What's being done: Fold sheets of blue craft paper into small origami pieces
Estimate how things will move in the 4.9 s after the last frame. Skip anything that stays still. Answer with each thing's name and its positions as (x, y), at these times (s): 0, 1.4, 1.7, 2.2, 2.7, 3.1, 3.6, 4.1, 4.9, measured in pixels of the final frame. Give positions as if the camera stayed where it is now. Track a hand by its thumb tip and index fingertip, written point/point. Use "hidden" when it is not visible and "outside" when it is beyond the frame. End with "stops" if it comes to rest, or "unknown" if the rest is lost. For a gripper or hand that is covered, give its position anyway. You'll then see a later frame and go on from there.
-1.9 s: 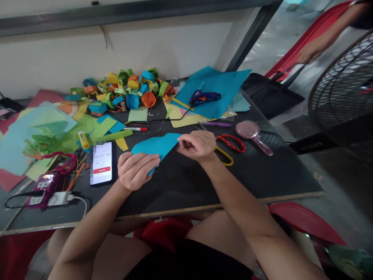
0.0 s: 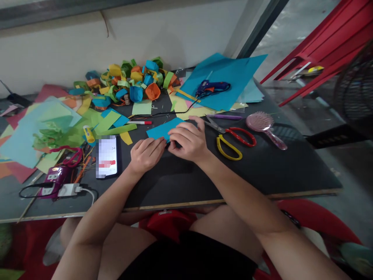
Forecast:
blue paper sheet with creases: (166, 129) (167, 133) (166, 133) (163, 132) (166, 130) (163, 125) (153, 134) (162, 126) (163, 126)
left hand: (161, 147)/(168, 142) (157, 149)/(165, 143) (158, 149)/(165, 144) (156, 147)/(163, 143) (150, 143)/(156, 136) (153, 143)/(158, 137) (172, 155)/(174, 148) (158, 144)/(163, 139) (160, 146)/(166, 140)
right hand: (172, 139)/(170, 142) (175, 138)/(177, 139) (178, 138)/(180, 140) (187, 127)/(192, 130) (188, 125)/(185, 120) (187, 122)/(189, 123) (170, 136)/(164, 133) (169, 140)/(164, 140) (170, 139)/(171, 147)

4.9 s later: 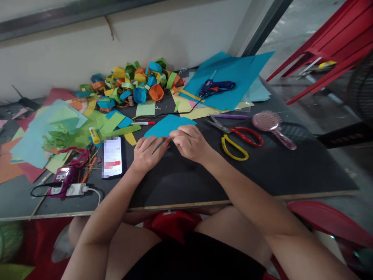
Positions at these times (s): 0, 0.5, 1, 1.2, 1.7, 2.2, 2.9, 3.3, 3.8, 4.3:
blue paper sheet with creases: (168, 126) (163, 130) (162, 133) (160, 132) (163, 130) (163, 130) (160, 126) (162, 127) (162, 127) (164, 158)
left hand: (165, 146)/(171, 140) (159, 145)/(164, 140) (161, 147)/(167, 146) (161, 147)/(165, 145) (163, 145)/(165, 145) (157, 143)/(163, 140) (146, 135)/(148, 131) (159, 145)/(163, 140) (157, 141)/(160, 132) (153, 131)/(145, 118)
right hand: (175, 139)/(176, 147) (175, 139)/(180, 147) (173, 145)/(178, 153) (173, 145)/(176, 154) (174, 141)/(177, 151) (182, 136)/(182, 145) (199, 121)/(200, 131) (169, 140)/(173, 138) (178, 126)/(181, 134) (171, 140)/(169, 143)

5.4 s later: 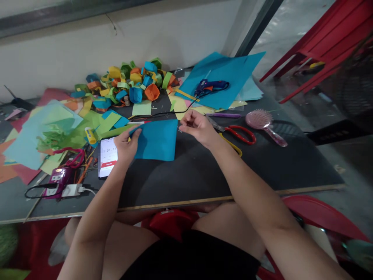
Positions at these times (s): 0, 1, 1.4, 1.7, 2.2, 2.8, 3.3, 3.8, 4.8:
blue paper sheet with creases: (156, 140) (159, 146) (155, 138) (156, 133) (168, 150) (170, 148) (172, 152) (176, 158) (174, 161)
left hand: (140, 130)/(141, 126) (144, 133)/(144, 131) (137, 127)/(134, 135) (140, 127)/(135, 120) (163, 152)/(158, 126) (150, 136)/(153, 140) (159, 142)/(161, 139) (160, 141)/(151, 121) (159, 139)/(160, 135)
right hand: (178, 128)/(189, 122) (180, 130)/(191, 123) (178, 124)/(182, 119) (170, 131)/(167, 132) (175, 141)/(175, 143) (179, 132)/(185, 139) (171, 133)/(168, 129) (168, 137)/(167, 139) (165, 140)/(164, 139)

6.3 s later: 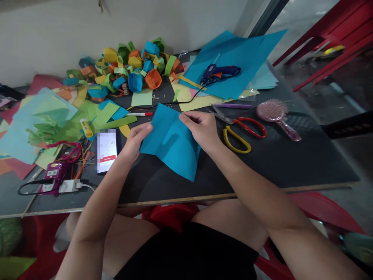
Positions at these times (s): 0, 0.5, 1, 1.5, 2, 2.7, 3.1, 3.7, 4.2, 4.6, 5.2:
blue paper sheet with creases: (173, 142) (175, 156) (169, 164) (164, 162) (167, 153) (167, 156) (166, 156) (166, 156) (164, 151) (161, 147) (166, 157)
left hand: (151, 123)/(160, 127) (169, 144)/(164, 149) (162, 141)/(160, 143) (163, 140)/(160, 138) (159, 134)/(160, 131) (159, 135)/(161, 136) (159, 136)/(162, 135) (160, 137)/(163, 137) (157, 134)/(162, 133) (152, 131)/(156, 129) (161, 137)/(163, 138)
right hand: (179, 117)/(177, 117) (178, 120)/(174, 124) (171, 133)/(166, 130) (171, 138)/(167, 137) (169, 132)/(162, 124) (171, 134)/(165, 133) (173, 132)/(169, 138) (171, 133)/(174, 137) (181, 127)/(188, 130) (185, 120)/(193, 122) (172, 132)/(171, 141)

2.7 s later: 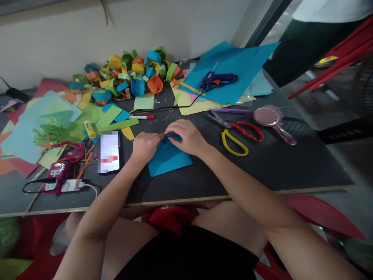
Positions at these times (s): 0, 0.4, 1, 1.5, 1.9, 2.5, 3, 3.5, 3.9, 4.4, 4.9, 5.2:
blue paper sheet with creases: (168, 157) (167, 157) (167, 157) (166, 152) (163, 149) (167, 158) (166, 156) (164, 152) stops
left hand: (160, 137)/(163, 138) (160, 137)/(163, 137) (162, 139)/(164, 139) (159, 136)/(163, 135) (154, 133)/(158, 132) (163, 139)/(164, 140) (156, 135)/(161, 135) (158, 136)/(162, 135) (158, 136)/(161, 137) (157, 136)/(161, 136) (156, 135)/(159, 134) (159, 137)/(163, 138)
right hand: (172, 136)/(166, 135) (174, 134)/(170, 140) (172, 135)/(175, 139) (182, 129)/(189, 133) (186, 123)/(194, 125) (173, 134)/(172, 143) (178, 130)/(178, 139) (174, 130)/(178, 137) (175, 130)/(174, 139) (177, 131)/(176, 138) (187, 121)/(189, 124) (170, 134)/(170, 141)

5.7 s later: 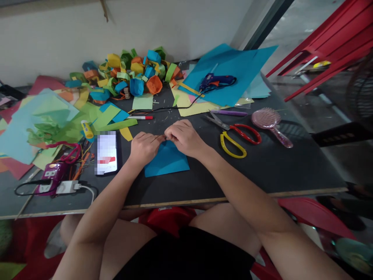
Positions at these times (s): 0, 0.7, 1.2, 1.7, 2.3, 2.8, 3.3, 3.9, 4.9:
blue paper sheet with creases: (167, 159) (165, 155) (166, 158) (164, 154) (166, 159) (167, 151) (170, 153) (172, 149) (176, 148)
left hand: (161, 140)/(164, 139) (158, 138)/(161, 137) (160, 140)/(163, 139) (157, 138)/(161, 136) (161, 140)/(163, 140) (155, 136)/(158, 131) (167, 150)/(162, 123) (156, 129)/(154, 137) (157, 132)/(148, 143)
right hand: (174, 133)/(173, 141) (179, 130)/(184, 135) (174, 135)/(176, 141) (188, 128)/(196, 128) (177, 134)/(178, 141) (172, 133)/(175, 123) (166, 134)/(181, 136) (176, 126)/(174, 120) (173, 127)/(173, 128)

